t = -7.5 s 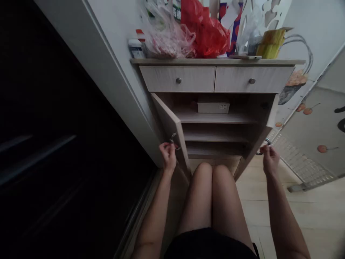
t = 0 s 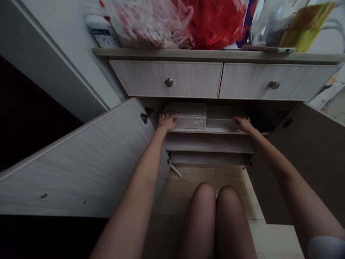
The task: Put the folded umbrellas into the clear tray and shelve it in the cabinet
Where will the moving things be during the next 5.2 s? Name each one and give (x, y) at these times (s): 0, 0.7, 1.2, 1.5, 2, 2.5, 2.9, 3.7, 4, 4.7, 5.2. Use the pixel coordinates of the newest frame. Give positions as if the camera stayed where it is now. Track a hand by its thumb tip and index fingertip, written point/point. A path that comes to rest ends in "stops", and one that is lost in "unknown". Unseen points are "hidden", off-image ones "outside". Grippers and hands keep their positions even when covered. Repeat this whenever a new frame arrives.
light wood cabinet door: (102, 165) (102, 165) (125, 164) (137, 164) (173, 147) (179, 137) (180, 135) (179, 134) (179, 135) (179, 143) (179, 143)
light wood cabinet door: (305, 158) (305, 158) (306, 163) (292, 155) (266, 141) (253, 135) (251, 135) (251, 135) (252, 135) (259, 146) (259, 146)
white plastic drawer case: (186, 117) (186, 138) stops
clear plastic tray: (225, 119) (231, 126) stops
left hand: (178, 118)/(174, 112) (66, 242)/(36, 239) unknown

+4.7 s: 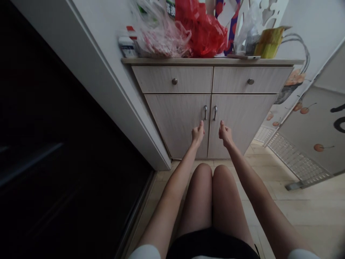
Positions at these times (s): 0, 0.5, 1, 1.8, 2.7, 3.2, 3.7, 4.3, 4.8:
light wood cabinet door: (182, 125) (182, 125) (181, 125) (177, 129) (143, 145) (129, 146) (123, 140) stops
light wood cabinet door: (240, 124) (240, 124) (239, 126) (246, 128) (277, 144) (289, 146) (290, 141) stops
left hand: (202, 120)/(203, 133) (199, 119)/(201, 133) (208, 114)/(206, 116) (192, 138)/(191, 138) (126, 163)/(124, 163) (104, 163)/(103, 171) (151, 148)/(150, 145) (206, 111)/(206, 114) (205, 111)/(206, 111)
right hand: (222, 120)/(222, 132) (223, 117)/(222, 129) (215, 114)/(215, 114) (230, 134)/(229, 136) (293, 162)/(289, 160) (322, 159)/(322, 166) unknown

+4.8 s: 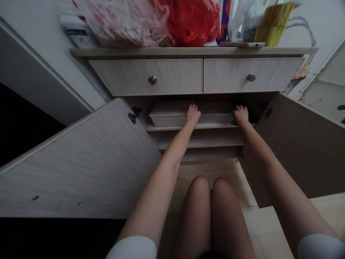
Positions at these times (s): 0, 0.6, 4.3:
clear plastic tray: (216, 114) (221, 120) hidden
left hand: (198, 114)/(199, 114) (198, 124)/(199, 125) unknown
right hand: (234, 113)/(233, 114) (244, 123)/(244, 123) (227, 159)/(224, 156)

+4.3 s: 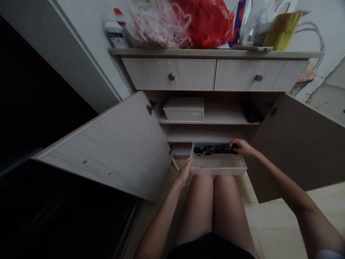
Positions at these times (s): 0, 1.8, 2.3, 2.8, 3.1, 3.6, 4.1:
navy patterned folded umbrella: (250, 113) (230, 136) (217, 157) stops
plain blue folded umbrella: (257, 112) (257, 112) (257, 112) (257, 112) (252, 110) (250, 113) (232, 136)
right hand: (231, 151)/(229, 149) (245, 139)/(250, 136) (233, 159)/(235, 156) (238, 137)/(236, 135) (253, 121)/(259, 114) (250, 121)/(256, 116) (246, 138)/(247, 135)

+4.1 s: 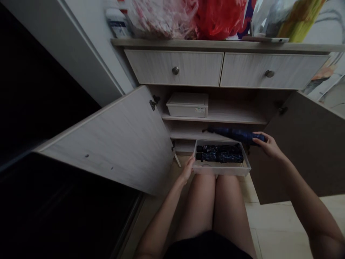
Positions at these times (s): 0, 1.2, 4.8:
white plastic drawer case: (188, 106) (188, 106) (197, 124)
plain blue folded umbrella: (237, 135) (221, 164) (221, 164)
left hand: (195, 157)/(195, 152) (196, 156)/(197, 152) (172, 123)/(173, 125)
right hand: (252, 139)/(253, 135) (241, 154)/(235, 159) unknown

